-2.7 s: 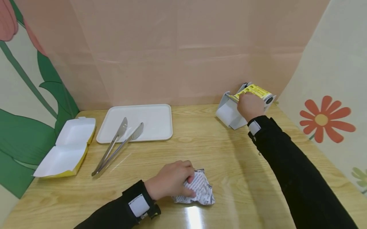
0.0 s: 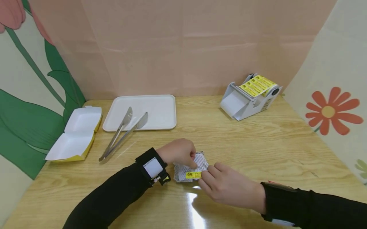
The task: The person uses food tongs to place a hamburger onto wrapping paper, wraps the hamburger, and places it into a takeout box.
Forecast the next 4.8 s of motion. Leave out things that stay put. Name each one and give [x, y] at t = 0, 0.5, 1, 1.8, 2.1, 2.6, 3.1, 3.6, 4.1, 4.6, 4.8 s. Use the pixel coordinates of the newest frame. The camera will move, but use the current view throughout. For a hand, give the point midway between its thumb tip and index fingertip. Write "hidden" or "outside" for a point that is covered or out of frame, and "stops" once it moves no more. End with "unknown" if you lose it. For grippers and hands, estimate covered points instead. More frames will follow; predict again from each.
right hand: [217, 181] [211, 181] [211, 181] [214, 179] [213, 178] [213, 176] [214, 176] [215, 178] [220, 184] [224, 185] [223, 185]

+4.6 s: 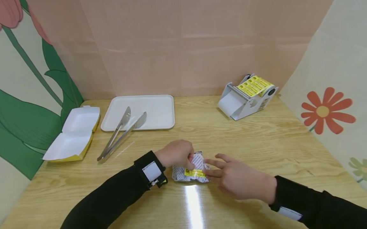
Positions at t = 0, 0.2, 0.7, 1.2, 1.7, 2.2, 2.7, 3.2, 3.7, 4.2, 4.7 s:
yellow sticker label: [194, 173] [194, 173] [185, 172] [186, 172] [187, 172] [188, 172] [192, 172] [193, 173] [193, 173] stops
left hand: [200, 166] [200, 166] [199, 166] [199, 165] [199, 165] [199, 165] [199, 164] [200, 165] [200, 165] [196, 162] [167, 140]
right hand: [222, 183] [221, 183] [206, 184] [202, 182] [201, 182] [206, 182] [215, 180] [219, 182] [216, 179] stops

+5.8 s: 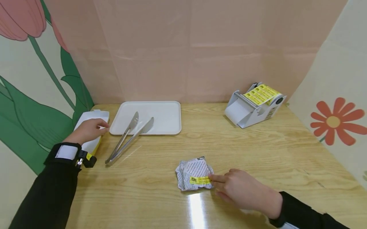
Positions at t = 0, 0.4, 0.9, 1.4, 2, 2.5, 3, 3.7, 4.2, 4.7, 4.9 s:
yellow sticker label: [200, 181] [200, 181] [200, 181] [200, 181] [200, 181] [200, 181] [200, 181] [200, 181] [200, 181] [194, 180] [193, 179]
white and yellow clamshell takeout box: [87, 135] [87, 135] [87, 135] [85, 135] [85, 137] [87, 138] [90, 133] [118, 121] [143, 130] [157, 141] [158, 142]
left hand: [118, 128] [106, 132] [97, 135] [97, 136] [99, 138] [100, 135] [101, 129] [129, 116] [157, 125] [171, 135] [172, 136]
right hand: [223, 189] [224, 190] [225, 191] [224, 191] [225, 192] [224, 192] [225, 192] [225, 194] [212, 183] [194, 179] [194, 179]

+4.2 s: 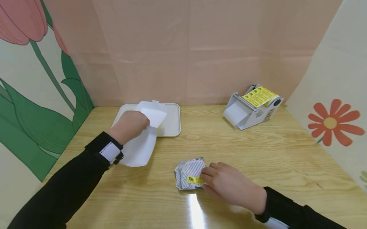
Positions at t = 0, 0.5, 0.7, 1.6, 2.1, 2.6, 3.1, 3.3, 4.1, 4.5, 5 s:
paper-wrapped hamburger: [192, 174] [192, 176] [192, 175] [217, 174] [228, 173] [229, 174] [218, 174] [217, 174] [216, 175] [198, 175] [197, 176]
yellow sticker label: [196, 181] [193, 180] [192, 180] [222, 181] [236, 180] [238, 182] [228, 183] [227, 183] [226, 184] [206, 183] [202, 184]
white and yellow clamshell takeout box: [143, 132] [157, 142] [157, 143] [174, 161] [187, 168] [197, 169] [199, 166] stops
left hand: [157, 127] [170, 136] [172, 138] [189, 153] [201, 163] [210, 164] [212, 162] [212, 163] [211, 155] [201, 149] [206, 175]
right hand: [211, 184] [193, 180] [193, 179] [222, 177] [235, 176] [235, 176] [224, 177] [224, 177] [222, 177] [209, 178] [205, 180]

